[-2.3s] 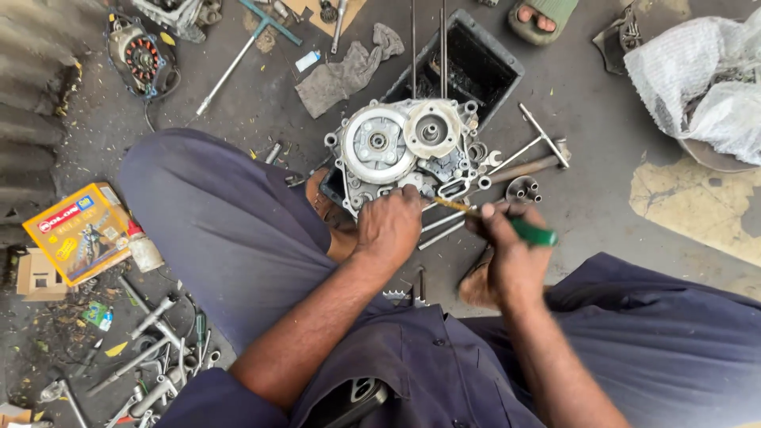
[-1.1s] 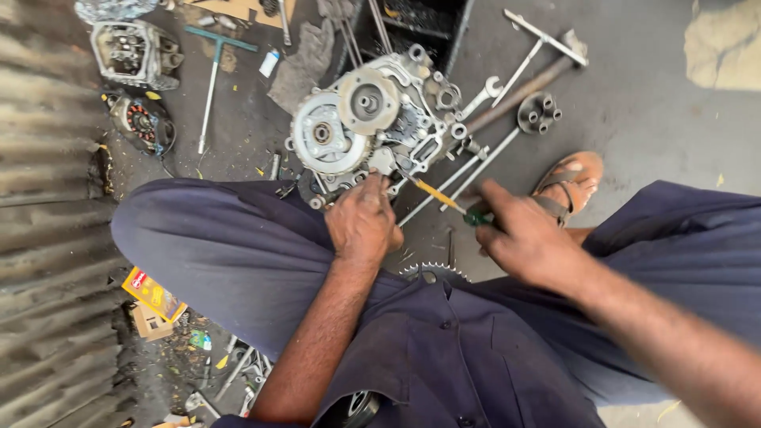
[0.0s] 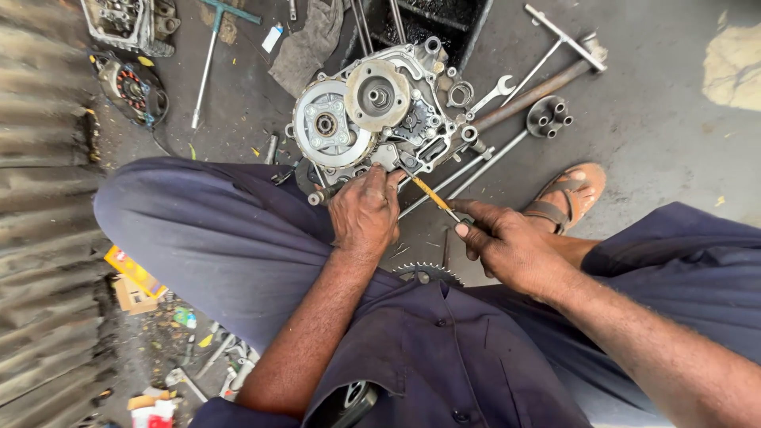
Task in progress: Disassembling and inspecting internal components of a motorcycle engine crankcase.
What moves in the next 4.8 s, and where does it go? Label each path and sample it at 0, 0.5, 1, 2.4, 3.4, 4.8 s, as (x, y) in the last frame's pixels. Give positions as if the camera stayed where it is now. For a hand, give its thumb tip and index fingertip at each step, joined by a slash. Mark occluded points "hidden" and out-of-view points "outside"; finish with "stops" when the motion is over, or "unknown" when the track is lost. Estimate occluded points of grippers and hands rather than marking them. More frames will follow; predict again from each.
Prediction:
green-handled screwdriver: (445, 207) (537, 211) (484, 179) hidden hidden (438, 182)
aluminium engine crankcase: (375, 121) (375, 121) (375, 121) (375, 121) (375, 121) (349, 125)
left hand: (389, 181)/(379, 167) (397, 201)/(390, 150) (410, 196)/(407, 194) (392, 202)/(377, 164) (385, 200)/(367, 161) (383, 187)/(353, 162)
right hand: (453, 227)/(453, 207) (526, 232)/(512, 215) (478, 186)/(480, 162) (418, 158)/(411, 143) (410, 186)/(391, 140) (382, 153)/(353, 81)

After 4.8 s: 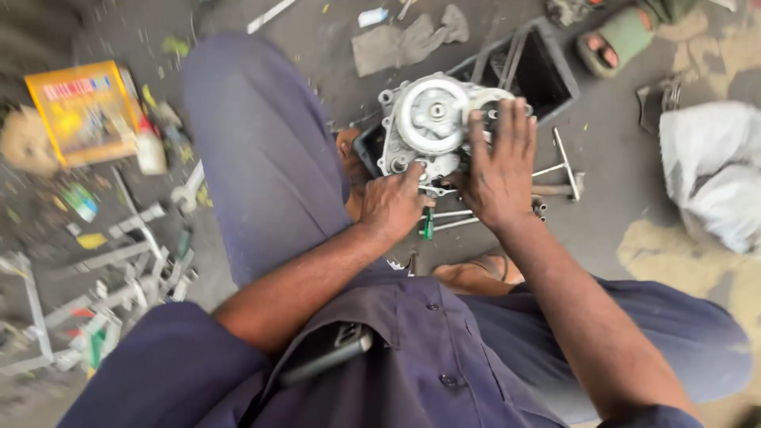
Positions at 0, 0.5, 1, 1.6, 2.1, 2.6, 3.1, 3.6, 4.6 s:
aluminium engine crankcase: (442, 133) (531, 176) (527, 177) (548, 178) (546, 184) (541, 183) (521, 163) (476, 141) (474, 142)
left hand: (436, 197)/(424, 163) (461, 169)/(506, 98) (475, 173)/(476, 120) (481, 206)/(516, 109) (480, 217)/(510, 115) (478, 213)/(501, 122) (470, 193)/(490, 91) (452, 166)/(467, 75) (439, 144)/(446, 87)
right hand: (457, 170)/(488, 103) (647, 334)/(711, 290) unknown

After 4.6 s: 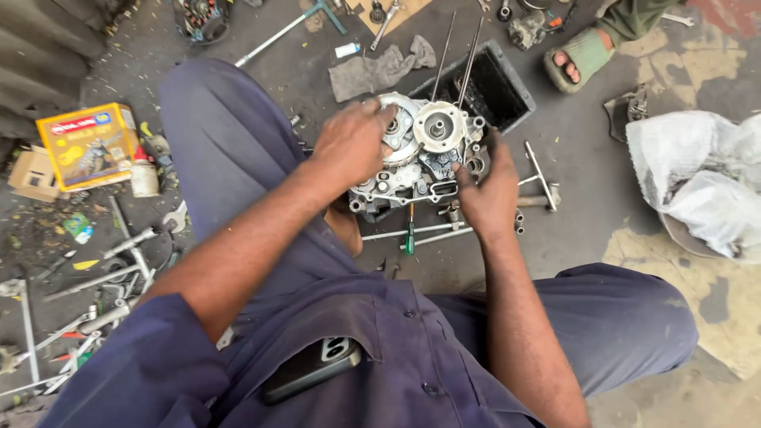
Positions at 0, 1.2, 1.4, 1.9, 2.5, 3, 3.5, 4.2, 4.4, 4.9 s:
aluminium engine crankcase: (416, 155) (374, 172) stops
round metal oil filter rotor: (439, 126) (474, 173) (492, 173) (492, 173) (492, 173) (461, 166) (409, 148) (409, 148) (409, 148) (396, 170)
left hand: (386, 157)/(390, 104) (150, 119)/(123, 95) (169, 127)/(165, 105) (344, 95)/(364, 49) (309, 132)/(309, 95) (324, 122)/(324, 81) (327, 119)/(322, 80) (318, 116)/(306, 81) (305, 123)/(298, 87) (298, 131)/(294, 94)
right hand: (451, 166)/(491, 129) (460, 171)/(493, 167) (519, 117)/(539, 149) (469, 248)/(512, 222) (448, 216)/(478, 185) (486, 177)/(504, 162) (501, 252)/(516, 204) (399, 269)/(401, 215) (408, 268)/(411, 230) (451, 205)/(454, 162)

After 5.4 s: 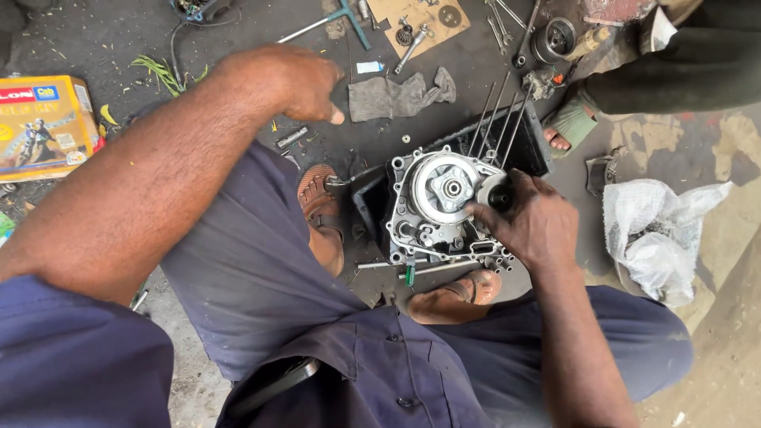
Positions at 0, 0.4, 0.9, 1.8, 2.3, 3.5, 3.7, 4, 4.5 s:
round metal oil filter rotor: (499, 197) (503, 189) (520, 175) (520, 175) hidden hidden hidden hidden hidden
silver rotor cover plate: hidden hidden (524, 73) (488, 167) (517, 178) (478, 180) stops
left hand: (336, 123)/(328, 82) (339, 121)/(328, 91) (358, 141)/(400, 123) (473, 156)/(473, 146) (482, 175)/(492, 169) (458, 213)/(487, 152) stops
right hand: (473, 211)/(516, 173) (472, 204)/(518, 155) (563, 108)/(552, 98) (497, 166)/(503, 159) (529, 193)/(541, 204) (492, 197)/(503, 181) (492, 203)/(499, 178) stops

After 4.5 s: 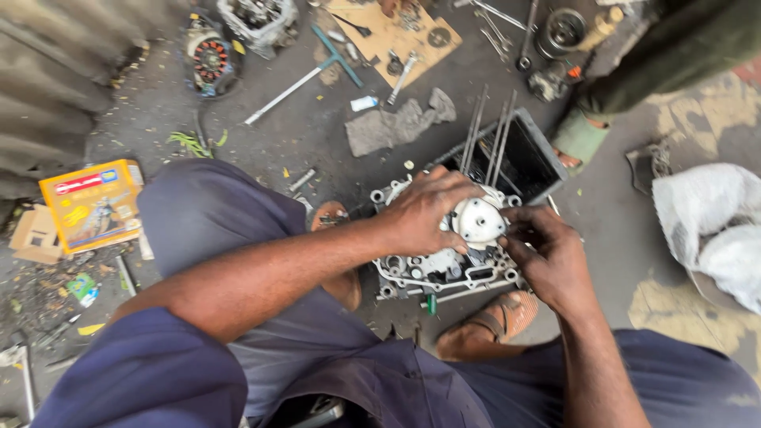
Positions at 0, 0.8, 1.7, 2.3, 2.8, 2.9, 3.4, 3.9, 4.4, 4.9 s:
silver rotor cover plate: (479, 221) (480, 224) (480, 226) (483, 227) (480, 225) (478, 226) (493, 226) (503, 220) (509, 209) (492, 218)
left hand: (460, 254)/(482, 193) (462, 262)/(482, 196) (463, 258)/(482, 196) (464, 260)/(485, 200) (460, 259)/(482, 200) (460, 258)/(480, 199) (466, 255)/(482, 197) (479, 252)/(498, 195) (486, 244)/(503, 174) (467, 246)/(490, 189)
right hand: (502, 242)/(503, 216) (502, 247)/(504, 220) (503, 245)/(507, 221) (503, 247)/(508, 221) (502, 247)/(505, 220) (501, 248)/(503, 220) (528, 227)/(528, 207) (753, 274)/outside (714, 232)/(752, 221) (511, 239)/(519, 218)

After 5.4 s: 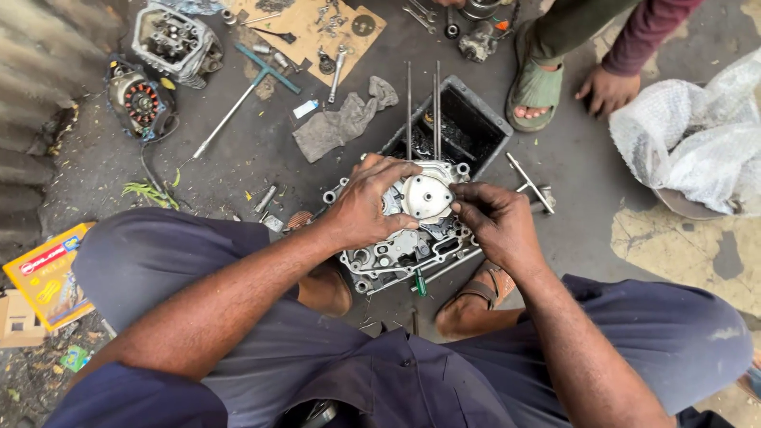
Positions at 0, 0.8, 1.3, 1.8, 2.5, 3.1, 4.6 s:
silver rotor cover plate: (427, 196) (430, 197) (437, 186) (455, 196) (452, 207) (444, 204) (433, 203)
left hand: (413, 230)/(418, 174) (419, 229)/(425, 173) (416, 217)/(427, 162) (426, 225)/(442, 166) (432, 236)/(442, 177) (428, 236)/(437, 176) (419, 235)/(418, 173)
right hand: (454, 208)/(452, 189) (460, 207)/(460, 190) (520, 213)/(605, 156) (466, 219)/(482, 182) (464, 214)/(476, 190) (463, 204)/(472, 187) (466, 207)/(462, 190)

